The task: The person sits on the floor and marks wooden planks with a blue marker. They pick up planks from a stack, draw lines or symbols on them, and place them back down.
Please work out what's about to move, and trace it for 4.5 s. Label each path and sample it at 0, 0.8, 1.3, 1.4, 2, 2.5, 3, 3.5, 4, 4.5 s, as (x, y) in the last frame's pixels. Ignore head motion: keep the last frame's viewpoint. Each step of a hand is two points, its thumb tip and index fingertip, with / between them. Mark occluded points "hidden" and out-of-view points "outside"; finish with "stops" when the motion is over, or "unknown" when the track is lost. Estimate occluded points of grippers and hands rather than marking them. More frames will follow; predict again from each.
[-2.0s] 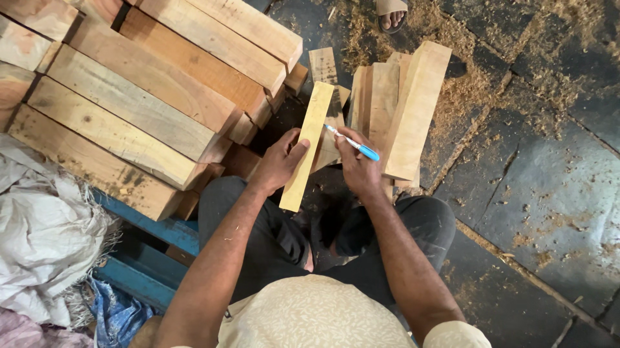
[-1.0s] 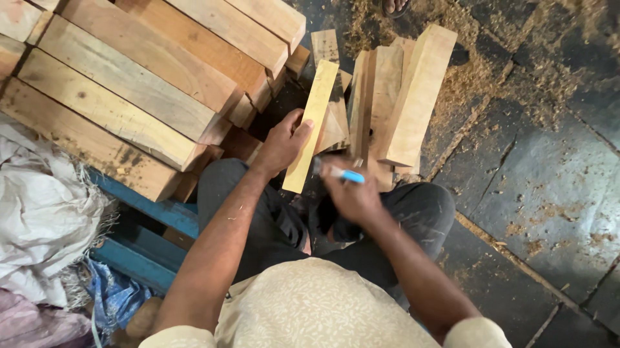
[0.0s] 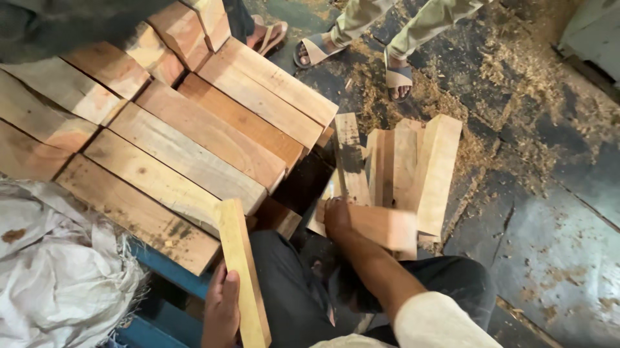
thin yellow wooden plank: (242, 276) (289, 253) (233, 288) (227, 289) (208, 292) (212, 290) (211, 285) (203, 290) (195, 298) (221, 290)
blue and white marker: (335, 188) (374, 229) (395, 138) (385, 128) (308, 146) (302, 166) (297, 135) (280, 154) (314, 184) (344, 204)
thick pale orange wooden block: (370, 224) (349, 220) (368, 176) (372, 156) stops
thick reddish-brown wooden block: (210, 132) (210, 132) (210, 132) (210, 132) (210, 132) (210, 132) (206, 126) (199, 128) (237, 155) (271, 178)
left hand: (232, 273)/(242, 257) (281, 252)/(290, 238) (220, 289)/(228, 271) (214, 290)/(222, 273) (193, 294)/(203, 277) (198, 290)/(207, 275) (197, 285)/(207, 269) (189, 293)/(198, 275) (181, 301)/(191, 283) (206, 297)/(218, 272)
right hand: (330, 219)/(332, 202) (339, 246)/(380, 215) (365, 151)/(386, 139) (359, 143)/(373, 132) (288, 142)/(291, 145) (291, 152)/(293, 160) (283, 128)/(278, 134) (256, 183)/(275, 141) (291, 210)/(309, 170) (314, 225)/(338, 194)

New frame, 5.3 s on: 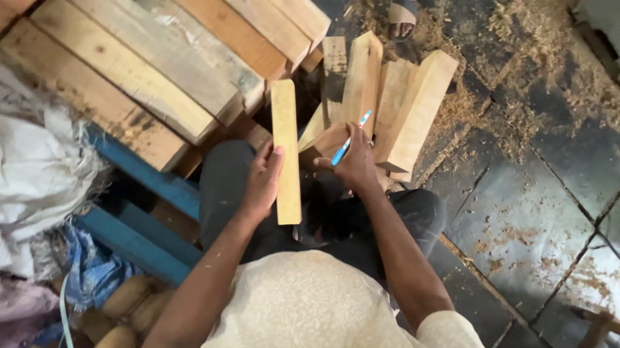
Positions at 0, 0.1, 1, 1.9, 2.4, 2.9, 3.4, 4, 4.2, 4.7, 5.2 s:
thin yellow wooden plank: (286, 152) (299, 146) (334, 148) (336, 149) (333, 147) (332, 142) (331, 144) (331, 145) (307, 139) (282, 145) (330, 136)
blue and white marker: (351, 138) (358, 142) (384, 154) (376, 146) (372, 146) (372, 140) (370, 183) (371, 103) (354, 136) (352, 140) (361, 151)
thick reddish-brown wooden block: (325, 148) (333, 146) (355, 148) (355, 148) (355, 148) (355, 148) (355, 148) (355, 148) (340, 145) (330, 145) (345, 141)
left hand: (280, 147)/(289, 138) (295, 143)/(303, 137) (335, 145)/(330, 138) (337, 145)/(334, 136) (334, 143)/(330, 134) (334, 140)/(327, 132) (333, 141)/(327, 134) (331, 142)/(328, 134) (306, 136)/(309, 136) (277, 140)/(283, 139) (330, 130)/(327, 125)
right hand: (321, 162)/(350, 125) (330, 162)/(354, 129) (373, 153)/(375, 138) (365, 142)/(364, 133) (361, 139)/(359, 130) (361, 136)/(360, 126) (356, 181)/(353, 173) (356, 105)/(352, 100) (344, 159)/(343, 123) (312, 153)/(352, 126) (342, 164)/(360, 136)

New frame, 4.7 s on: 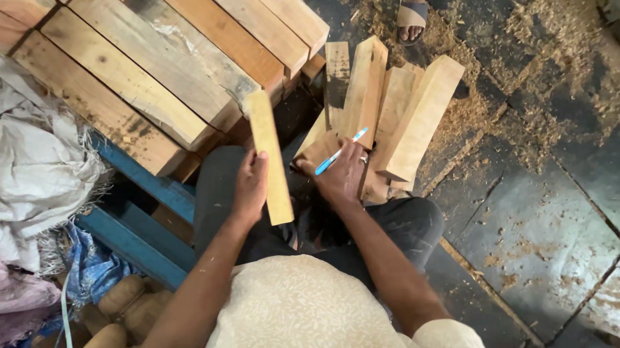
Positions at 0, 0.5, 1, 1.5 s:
thin yellow wooden plank: (269, 158) (317, 149) stops
blue and white marker: (341, 152) (352, 162) (367, 148) (362, 147)
thick reddish-brown wooden block: (318, 158) (335, 153) stops
left hand: (264, 153)/(271, 151) (316, 143)/(316, 136) (319, 145)/(321, 138) (320, 145)/(321, 139)
right hand: (301, 165)/(341, 137) (332, 175)/(350, 147) (358, 142)/(355, 135) (351, 141)/(350, 133)

